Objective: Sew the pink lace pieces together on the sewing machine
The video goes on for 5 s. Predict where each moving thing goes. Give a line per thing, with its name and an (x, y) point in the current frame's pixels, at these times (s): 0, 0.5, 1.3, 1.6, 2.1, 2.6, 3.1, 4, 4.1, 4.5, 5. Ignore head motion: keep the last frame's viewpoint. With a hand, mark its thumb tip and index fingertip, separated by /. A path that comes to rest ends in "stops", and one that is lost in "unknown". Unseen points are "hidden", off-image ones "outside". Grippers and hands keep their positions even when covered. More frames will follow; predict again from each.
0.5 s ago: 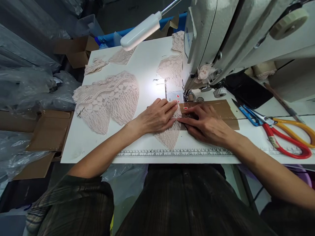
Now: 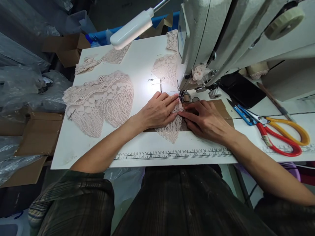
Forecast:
small pink lace piece: (171, 122) (171, 123) (171, 123) (171, 123) (172, 123) (172, 120) (174, 116) (170, 109) (171, 109) (172, 107) (171, 107)
left hand: (176, 116)/(179, 104) (176, 115)/(180, 105) (177, 115)/(180, 104) (178, 116)/(179, 105) (177, 115)/(180, 104) (178, 119)/(181, 110) (179, 115)/(181, 104) (174, 98)/(175, 94) (172, 98)/(175, 93) (174, 123)/(175, 117) (176, 122)/(173, 125)
right hand: (188, 122)/(179, 115) (187, 121)/(180, 115) (186, 122)/(180, 116) (185, 121)/(179, 116) (186, 121)/(179, 115) (186, 121)/(180, 114) (185, 118)/(181, 109) (187, 118)/(180, 107) (191, 116)/(183, 103) (194, 111)/(186, 105) (189, 121)/(181, 112)

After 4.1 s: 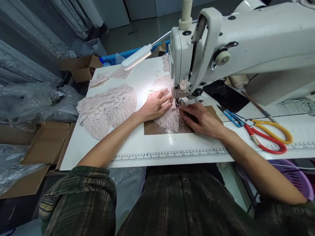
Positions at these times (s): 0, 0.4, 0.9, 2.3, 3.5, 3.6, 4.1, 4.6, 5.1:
small pink lace piece: (168, 114) (170, 112) (168, 112) (170, 110) (166, 106) (166, 105) (166, 103) (167, 102) (165, 99)
left hand: (170, 105)/(172, 100) (171, 126)/(172, 121) (172, 125)/(171, 127) (173, 127)/(173, 129) (174, 122)/(175, 124) (174, 121)/(174, 123) (175, 121)/(175, 122) (175, 120)/(175, 122) (176, 124)/(176, 123)
right hand: (185, 119)/(179, 109) (188, 115)/(181, 110) (184, 124)/(177, 116) (187, 120)/(177, 116) (183, 119)/(177, 113) (182, 119)/(177, 112) (191, 110)/(185, 110) (188, 117)/(178, 113) (187, 119)/(178, 116)

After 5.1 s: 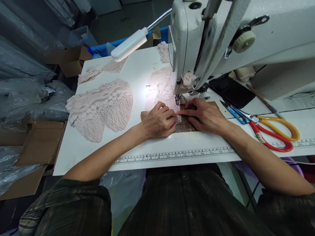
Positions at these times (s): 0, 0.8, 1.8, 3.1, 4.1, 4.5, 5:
small pink lace piece: (164, 96) (162, 94) (161, 90) (160, 89) stops
left hand: (176, 122)/(176, 121) (175, 119)/(176, 114) (175, 119)/(177, 107) (175, 117)/(177, 104) (176, 116)/(176, 103) (176, 117)/(176, 102) (176, 116)/(174, 88)
right hand: (188, 116)/(178, 114) (185, 115)/(178, 109) (184, 115)/(178, 108) (192, 95)/(190, 105) (191, 108)/(190, 107) (195, 107)/(192, 109) (195, 107)/(194, 107)

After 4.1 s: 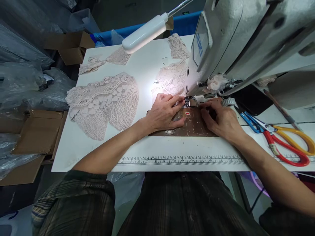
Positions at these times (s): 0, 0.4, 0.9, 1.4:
left hand: (185, 119)/(186, 105) (185, 120)/(186, 103) (185, 119)/(186, 88) (187, 114)/(182, 88)

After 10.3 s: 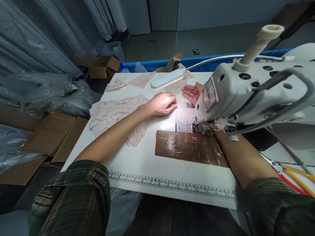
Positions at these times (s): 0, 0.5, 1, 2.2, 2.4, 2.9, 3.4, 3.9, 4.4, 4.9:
small pink lace piece: (185, 115) (185, 115) (185, 115) (185, 115) (185, 115) (183, 114) (169, 130) (173, 129) stops
wide pink lace panel with two scallops: hidden hidden hidden hidden (184, 189) (197, 154) (196, 159) stops
left hand: (175, 105)/(176, 106) (152, 115)/(152, 109) (141, 120)/(139, 125) (185, 165)/(184, 165) (202, 213)/(206, 205) (184, 105)/(186, 105) (168, 117)/(165, 118) (175, 120)/(177, 112) (175, 121)/(174, 111) (175, 118)/(173, 109)

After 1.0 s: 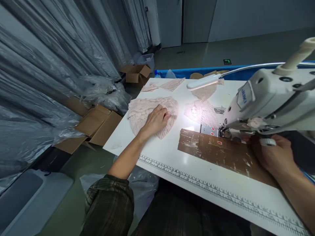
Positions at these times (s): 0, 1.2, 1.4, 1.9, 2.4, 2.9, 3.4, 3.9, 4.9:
small pink lace piece: (202, 113) (202, 113) (202, 113) (210, 115) (196, 125) (197, 125) (197, 125) (197, 125) (209, 115)
wide pink lace panel with two scallops: hidden hidden (204, 185) (220, 160) (219, 163) (219, 163) (219, 163) (219, 163) (215, 160)
left hand: (169, 115)/(166, 119) (208, 160)/(207, 161) (224, 199)/(230, 194) (212, 108)/(214, 108) (195, 116)/(192, 116) (202, 119)/(204, 113) (202, 120)/(201, 112) (202, 117)/(201, 110) (207, 108)/(209, 107)
right hand: (248, 132)/(260, 141) (227, 162)/(222, 152) (222, 208)/(217, 201) (246, 147)/(245, 144) (201, 136)/(207, 122) (205, 126)/(205, 131) (206, 126)/(204, 131) (205, 124)/(202, 127) (267, 162)/(262, 153)

